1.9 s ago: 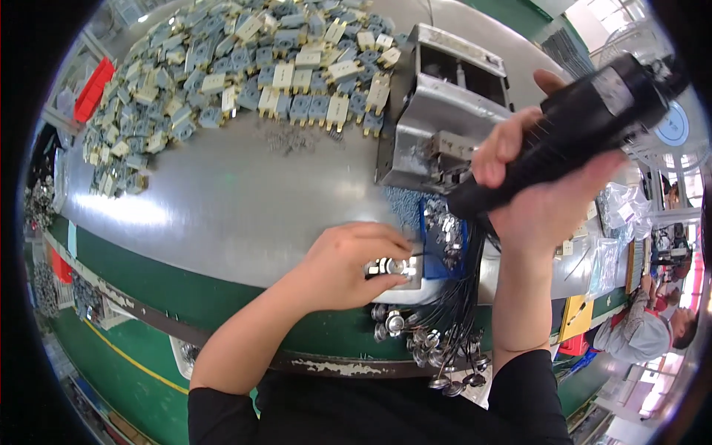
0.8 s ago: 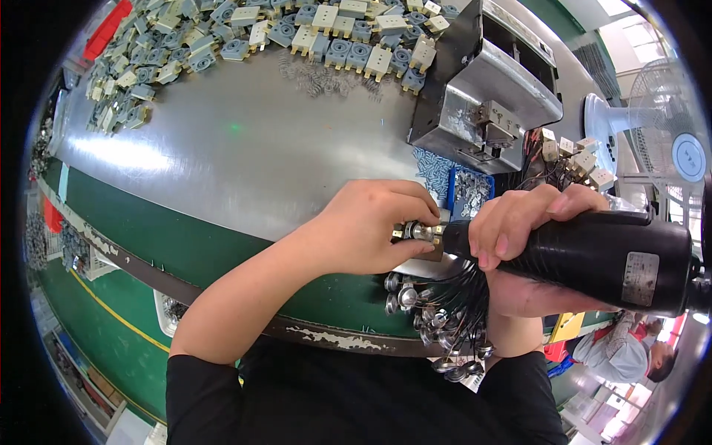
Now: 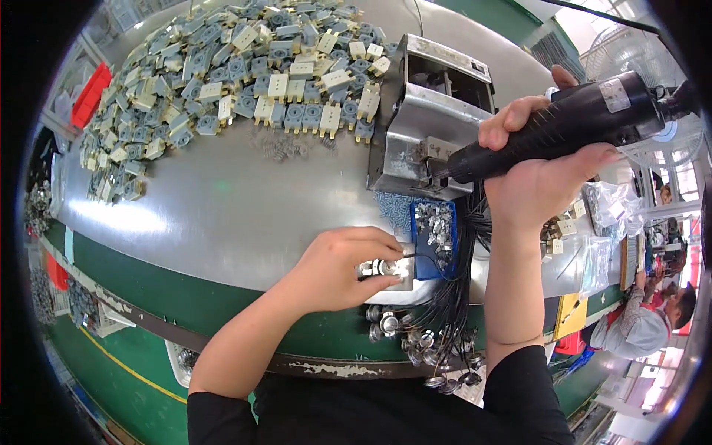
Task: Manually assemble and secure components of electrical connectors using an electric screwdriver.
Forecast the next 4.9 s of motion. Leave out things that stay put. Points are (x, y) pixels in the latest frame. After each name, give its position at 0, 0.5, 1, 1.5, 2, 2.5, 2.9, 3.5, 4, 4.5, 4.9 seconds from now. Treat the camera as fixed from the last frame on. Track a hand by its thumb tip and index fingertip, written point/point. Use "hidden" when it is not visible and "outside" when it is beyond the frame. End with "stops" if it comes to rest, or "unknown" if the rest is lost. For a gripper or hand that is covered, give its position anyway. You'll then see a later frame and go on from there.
black electric screwdriver: (556, 128) (549, 120) (545, 118) (535, 179) (491, 215) (481, 250) (472, 250) (491, 169) (535, 161) stops
connector assembly with metal disc and black cable: (382, 268) (379, 268) (380, 268) (384, 264) (387, 266) (383, 264) (380, 262) (389, 286) (387, 281) (392, 286) (559, 172)
left hand: (390, 281)/(396, 258) (389, 282)/(394, 259) (390, 282)/(395, 260) (395, 280)/(396, 256) (397, 280)/(391, 260) (396, 279)/(392, 259) (395, 279)/(393, 259) (397, 294)/(398, 280) (392, 289)/(389, 272) (402, 297)/(393, 277) (427, 355)/(441, 334)
right hand: (629, 168)/(545, 66) (616, 151)/(535, 64) (620, 152)/(523, 68) (630, 210)/(496, 85) (581, 263)/(450, 115) (568, 295)/(434, 159) (556, 322)/(431, 156) (504, 235)/(474, 120) (408, 301)/(401, 269) (414, 289)/(415, 265) (543, 163)/(583, 160)

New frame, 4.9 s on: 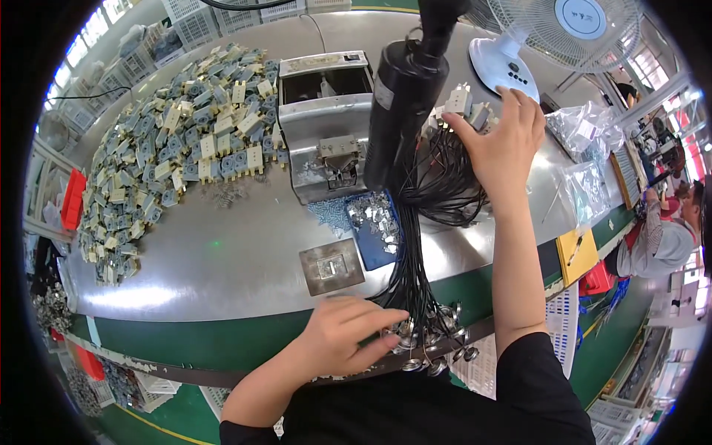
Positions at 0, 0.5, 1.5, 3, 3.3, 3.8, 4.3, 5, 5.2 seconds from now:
round metal disc with black cable: hidden hidden (408, 366) (324, 314) (332, 312) (336, 325) (332, 327) (331, 308) (318, 273)
left hand: (397, 341)/(402, 317) (410, 374)/(401, 355) (381, 365)/(391, 315) (316, 305)/(343, 300) (324, 311)/(350, 289) (330, 334)/(349, 306) (343, 358)/(327, 323) (326, 309)/(325, 303) (308, 277)/(307, 275)
right hand: (460, 114)/(502, 92) (419, 263)/(418, 252) (398, 294)/(408, 271) (356, 306)/(339, 299) (356, 306)/(347, 299) (357, 324)/(357, 317) (348, 324)/(350, 319) (352, 308)/(340, 294) (353, 304)/(325, 274)

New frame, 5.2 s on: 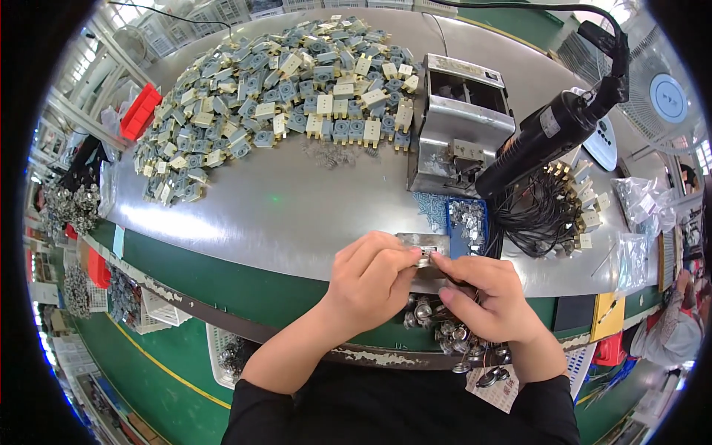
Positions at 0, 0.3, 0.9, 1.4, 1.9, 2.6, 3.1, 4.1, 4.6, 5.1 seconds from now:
round metal disc with black cable: (424, 258) (445, 277) (434, 283) (434, 275) (429, 283) (402, 287) (416, 285) (496, 312) (449, 308) (448, 305)
grey and cream connector block: hidden hidden hidden hidden hidden (322, 238) (407, 248) (424, 256) stops
left hand: (407, 260)/(417, 257) (433, 276)/(442, 263) (430, 286)/(433, 274) (429, 279)/(437, 267) (201, 200)/(190, 182) (320, 246)/(309, 214) (406, 265)/(409, 234) (376, 197)/(377, 179) (374, 163)/(374, 160) (377, 161)/(375, 157)
right hand: (445, 295)/(433, 261) (465, 288)/(450, 260) (460, 302)/(442, 272) (461, 290)/(444, 258) (473, 257)/(472, 238) (471, 250)/(469, 238) (477, 247)/(473, 240) (494, 261)/(481, 257) (481, 303)/(472, 294) (479, 307)/(473, 295)

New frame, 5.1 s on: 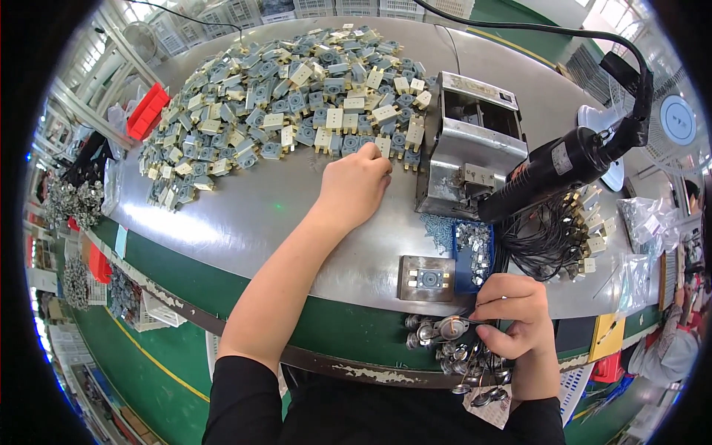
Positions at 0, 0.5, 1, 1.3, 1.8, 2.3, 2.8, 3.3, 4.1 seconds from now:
round metal disc with black cable: (452, 328) (451, 327) (452, 328) (476, 305) (509, 269) (477, 268) (428, 280) stops
left hand: (386, 178)/(384, 174) (370, 191)/(376, 183) (355, 195)/(358, 180) (370, 219)/(375, 222) (426, 284)/(430, 270) (431, 293)/(430, 268) (433, 294)/(439, 265) stops
right hand: (482, 331)/(476, 319) (481, 331)/(477, 318) (480, 332)/(478, 318) (501, 315)/(492, 309) (523, 289)/(503, 278) (497, 286)/(487, 272) (461, 286)/(457, 274) (460, 279)/(454, 270) (460, 275)/(452, 266)

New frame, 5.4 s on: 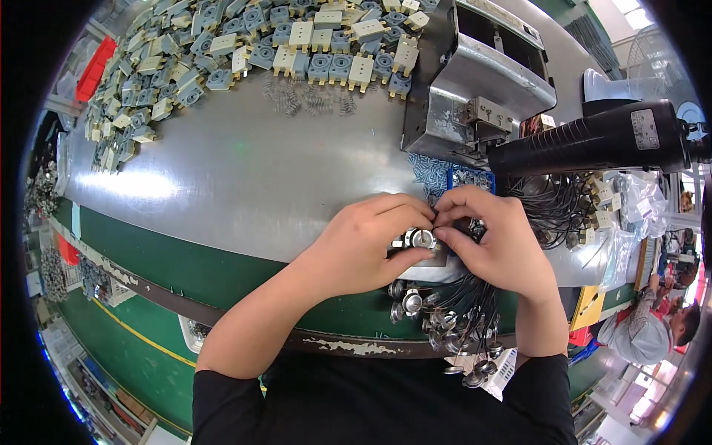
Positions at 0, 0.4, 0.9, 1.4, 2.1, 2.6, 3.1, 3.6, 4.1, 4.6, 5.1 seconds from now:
black electric screwdriver: (590, 140) (590, 140) (599, 142) (624, 97) (613, 96) (584, 217) (573, 229) (558, 263) (636, 152) (619, 110) (605, 104)
right hand: (447, 234)/(443, 207) (446, 235)/(450, 211) (657, 187)/(579, 75) (699, 168)/(613, 34) (683, 152)/(591, 45) (673, 293)/(591, 96) (649, 315)/(573, 121) (618, 358)/(565, 198) (700, 250)/(657, 81) (688, 166)/(606, 49) (676, 150)/(592, 49)

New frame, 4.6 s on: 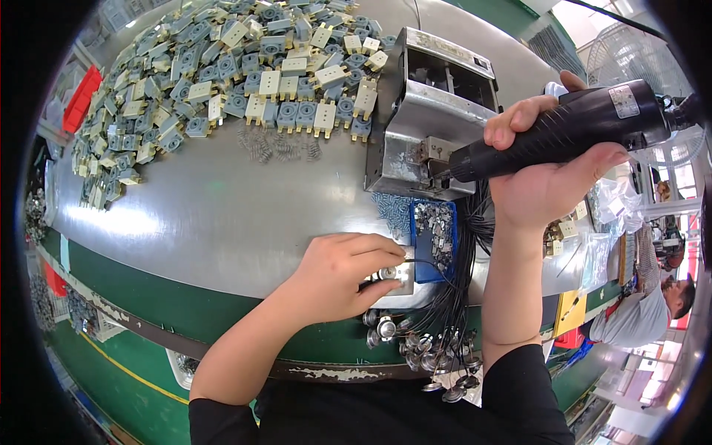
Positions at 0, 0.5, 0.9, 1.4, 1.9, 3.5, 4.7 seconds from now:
black electric screwdriver: (562, 130) (545, 129) (562, 128) (554, 127) (556, 209) (529, 247) (512, 148)
right hand: (639, 168)/(551, 71) (620, 159)/(535, 74) (645, 170)/(550, 68) (631, 161)/(540, 77) (658, 290)/(507, 91) (565, 383)/(463, 169) (402, 296)/(398, 269)

